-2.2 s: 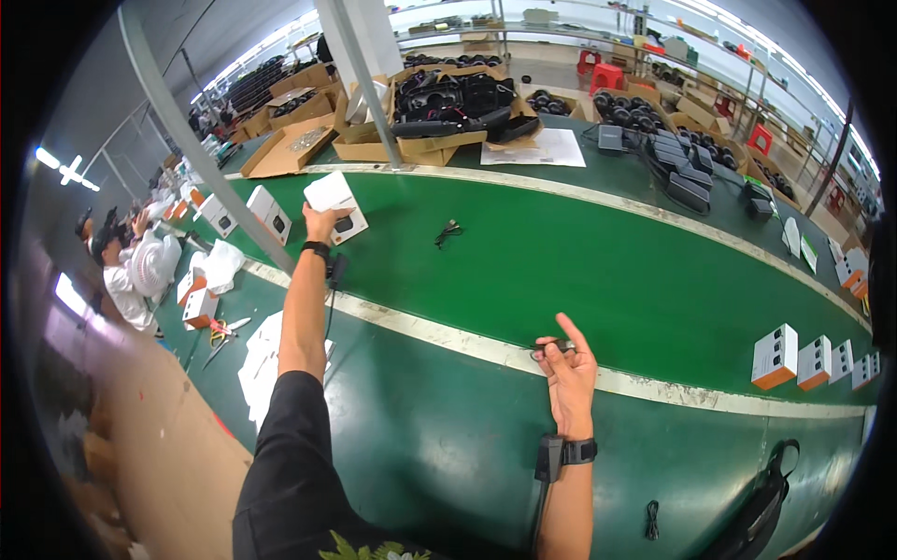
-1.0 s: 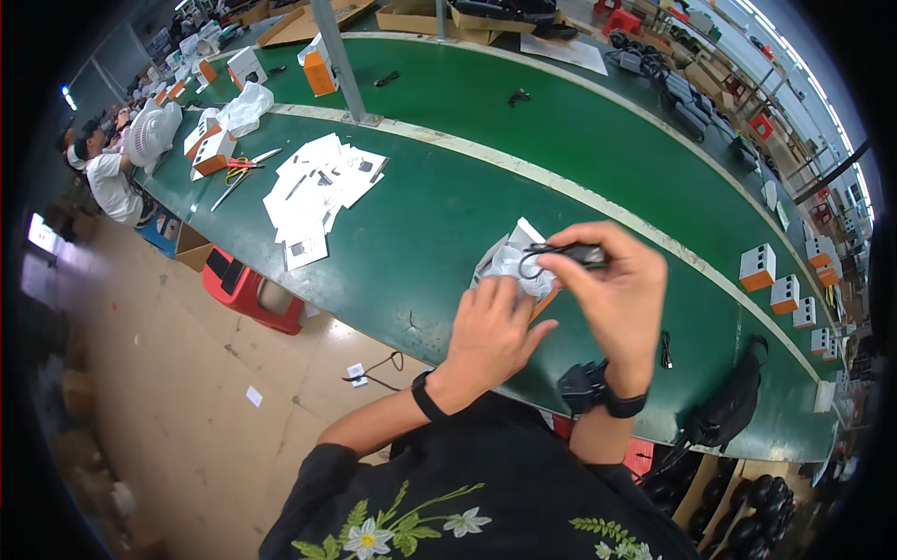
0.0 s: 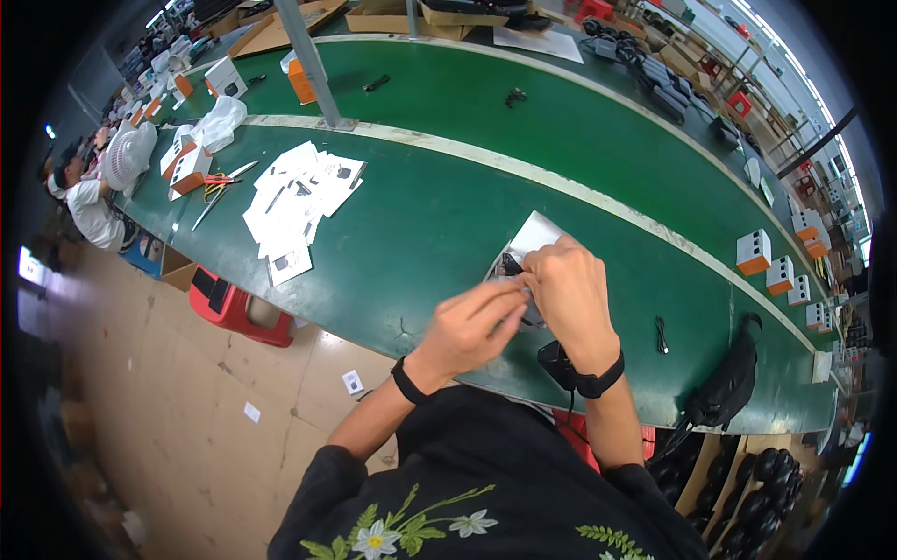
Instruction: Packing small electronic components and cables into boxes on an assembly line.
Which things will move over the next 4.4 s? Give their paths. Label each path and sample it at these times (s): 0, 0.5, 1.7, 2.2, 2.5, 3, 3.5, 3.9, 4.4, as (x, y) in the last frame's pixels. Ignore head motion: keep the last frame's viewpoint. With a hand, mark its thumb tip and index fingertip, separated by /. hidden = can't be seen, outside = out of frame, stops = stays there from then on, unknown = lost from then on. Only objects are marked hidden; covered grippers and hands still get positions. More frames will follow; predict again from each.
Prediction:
white and orange product box: (530, 259) (558, 271) (561, 292) (556, 295) (557, 273) (543, 272) (687, 186) (715, 201) (715, 201)
white and orange product box: (299, 77) (299, 77) (299, 77) (299, 77) (299, 77) (299, 77) (299, 77) (371, 66) (358, 78)
coiled black cable: (514, 97) (514, 97) (514, 97) (514, 97) (514, 97) (514, 97) (514, 97) (592, 113) hidden
coiled black cable: (376, 83) (376, 83) (376, 83) (376, 83) (376, 83) (376, 83) (436, 100) (393, 76) hidden
left hand: (520, 310)/(527, 297) (527, 315)/(540, 238) (531, 324)/(554, 300) (514, 325)/(545, 311) (506, 301)/(540, 289) (498, 309)/(532, 278) (436, 110)/(430, 100) (412, 76)/(391, 76) (373, 84)/(352, 81)
right hand: (533, 276)/(537, 273) (544, 279)/(547, 268) (583, 321)/(581, 300) (557, 326)/(557, 306) (554, 310)/(558, 296) (533, 315)/(529, 276) (685, 204)/(708, 197) (588, 132)/(591, 122) (652, 260)/(654, 256)

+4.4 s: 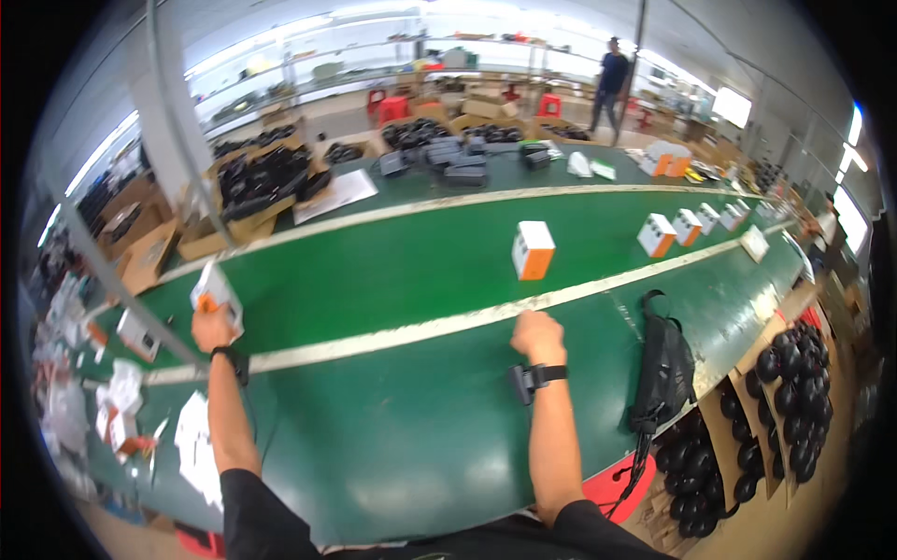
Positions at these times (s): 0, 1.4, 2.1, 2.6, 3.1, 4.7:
white and orange product box: (217, 298) (402, 389) (417, 396) (416, 397) (410, 404) (428, 340)
coiled black cable: hidden (407, 393) (426, 397) (417, 409) (417, 395) hidden
small white paper leaflet: hidden (276, 305) (236, 400) stops
left hand: (229, 302)/(213, 304) (285, 318)/(268, 312) (262, 431)/(265, 414) (402, 413)/(409, 398) (394, 397)/(403, 386) (296, 301)/(259, 276)
right hand: (525, 338)/(527, 332) (433, 413)/(431, 375) (451, 404)/(441, 368) (443, 409)/(431, 370) (439, 409)/(436, 370) (441, 353)/(446, 309)

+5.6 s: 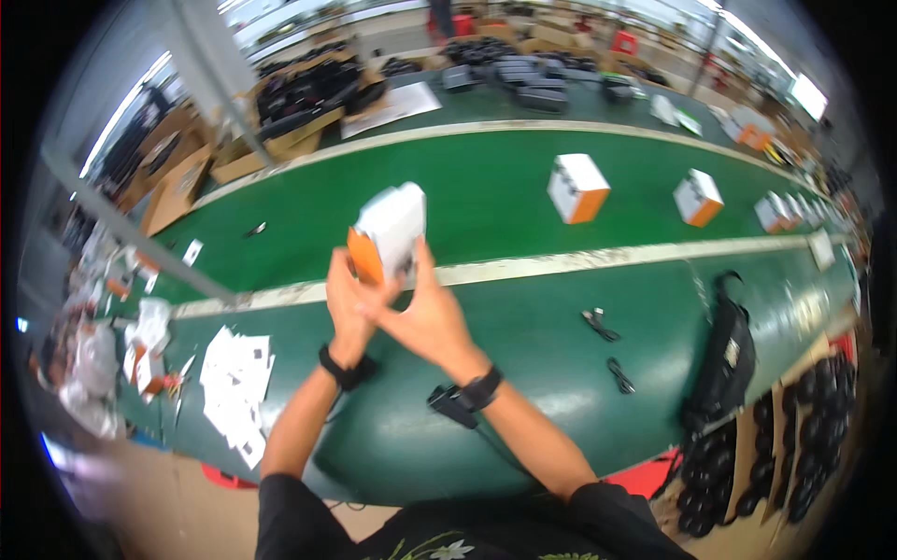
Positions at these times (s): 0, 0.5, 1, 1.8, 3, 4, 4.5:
white and orange product box: (388, 235) (452, 315) (450, 316) (443, 344) (439, 348) (426, 350) (475, 249)
coiled black cable: (256, 230) (256, 230) (300, 256) (436, 341) hidden hidden hidden
left hand: (403, 274)/(365, 258) (300, 235)/(294, 221) (304, 271)/(302, 263) (442, 347)/(442, 329) (424, 359)/(437, 324) (416, 364)/(433, 337) (312, 255)/(296, 235)
right hand: (364, 311)/(430, 241) (471, 341)/(482, 292) (470, 341)/(471, 297) (478, 348)/(480, 322) (463, 345)/(477, 332) (464, 356)/(457, 338) (481, 258)/(492, 220)

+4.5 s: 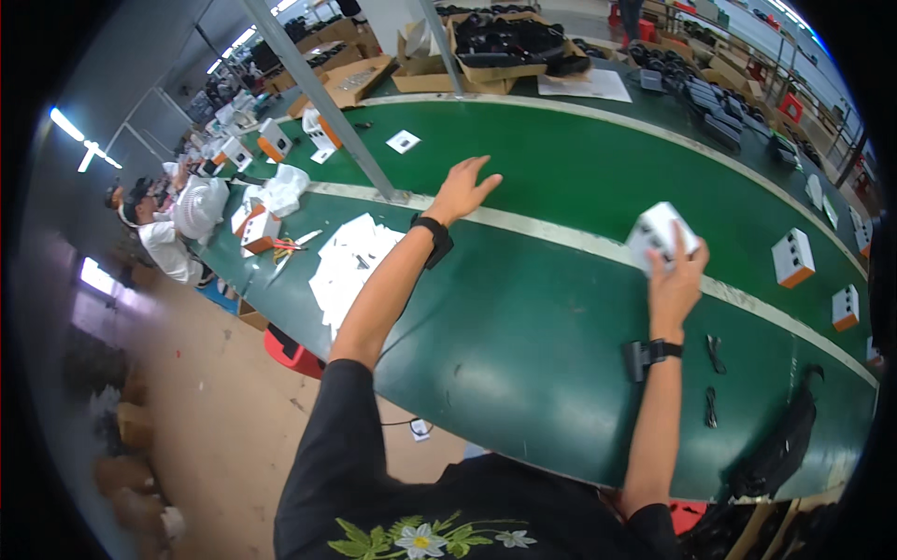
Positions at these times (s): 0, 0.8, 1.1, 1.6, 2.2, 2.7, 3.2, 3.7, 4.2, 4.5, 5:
white and orange product box: (660, 238) (719, 222) (726, 229) (773, 253) stops
small white paper leaflet: (402, 141) (463, 157) (477, 160) (406, 226) hidden hidden hidden hidden hidden hidden hidden
left hand: (501, 179)/(489, 156) (458, 180)/(453, 159) (469, 185)/(473, 149) (405, 242)/(402, 216) (403, 306)/(389, 279) (396, 312)/(382, 284) (393, 324)/(369, 291) (386, 324)/(369, 299) (383, 327)/(368, 301) (382, 327)/(368, 303) (378, 330)/(364, 308)
right hand: (655, 250)/(678, 221) (721, 228)/(743, 204) (726, 236)/(750, 211) (737, 176)/(774, 161) (615, 239)/(624, 215) (608, 284)/(603, 269) (608, 295)/(600, 283) (600, 298)/(591, 289) (595, 302)/(588, 293) (592, 306)/(586, 296) (583, 310)/(576, 303)

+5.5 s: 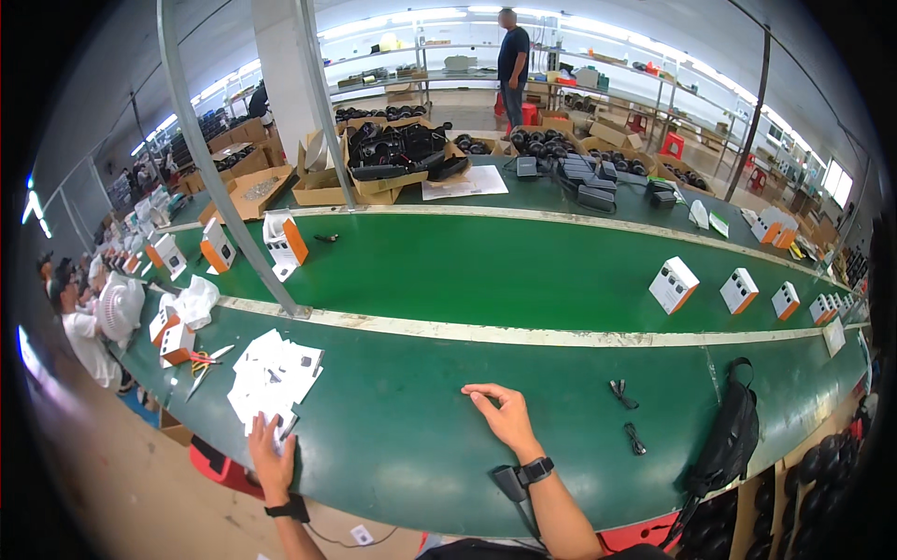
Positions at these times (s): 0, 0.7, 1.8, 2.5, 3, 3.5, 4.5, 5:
white and orange product box: (286, 241) (286, 241) (449, 313) (469, 385) (484, 373) stops
coiled black cable: (327, 238) (327, 238) (327, 238) (327, 238) (327, 238) (327, 238) (327, 238) (405, 241)
small white paper leaflet: (283, 270) (283, 270) (283, 270) (302, 278) (347, 283) (354, 290) (313, 350) hidden
left hand: (295, 439)/(280, 418) (366, 325)/(346, 298) (463, 359)/(433, 303) (325, 290)/(305, 277) (351, 294)/(348, 285) (358, 304)/(352, 290) (314, 356)/(306, 328) (411, 246)/(401, 232)
right hand: (476, 394)/(470, 389) (477, 394)/(471, 389) (475, 402)/(509, 359) (467, 424)/(488, 388) (486, 410)/(503, 368) (484, 409)/(500, 366) (479, 411)/(495, 367) (482, 420)/(494, 378)

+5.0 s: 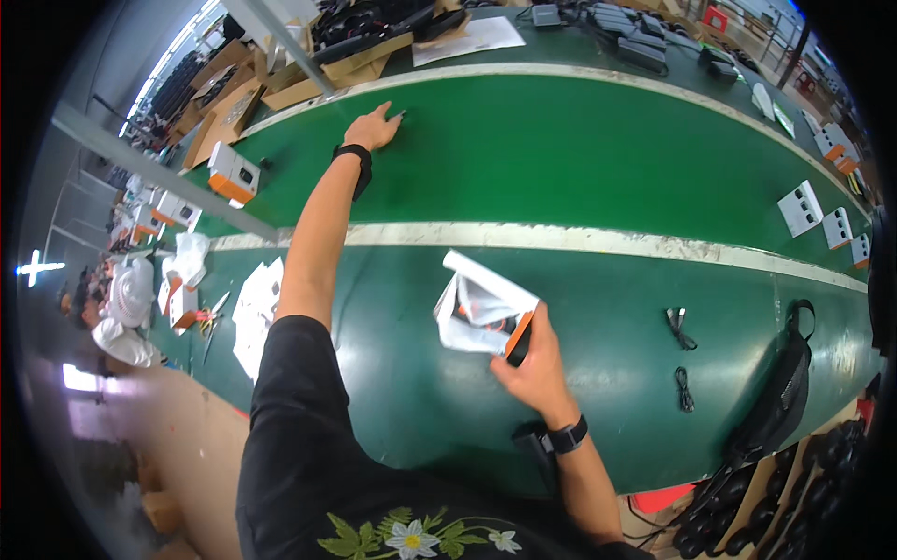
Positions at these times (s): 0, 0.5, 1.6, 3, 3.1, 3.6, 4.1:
white and orange product box: (486, 309) (489, 308) (468, 346) (460, 352) (459, 351) (455, 334) (448, 335)
coiled black cable: (397, 118) (406, 173) hidden hidden hidden hidden hidden
left hand: (403, 122)/(390, 108) (412, 184)/(413, 170) (456, 325)/(483, 302) (464, 371)/(493, 332) (462, 359)/(476, 323) (440, 336)/(427, 299) (443, 338)/(445, 312)
right hand: (498, 352)/(513, 296) (505, 345)/(519, 295) (511, 350)/(515, 314) (499, 342)/(507, 321) (500, 341)/(501, 320) (506, 334)/(490, 316) (502, 337)/(464, 319)

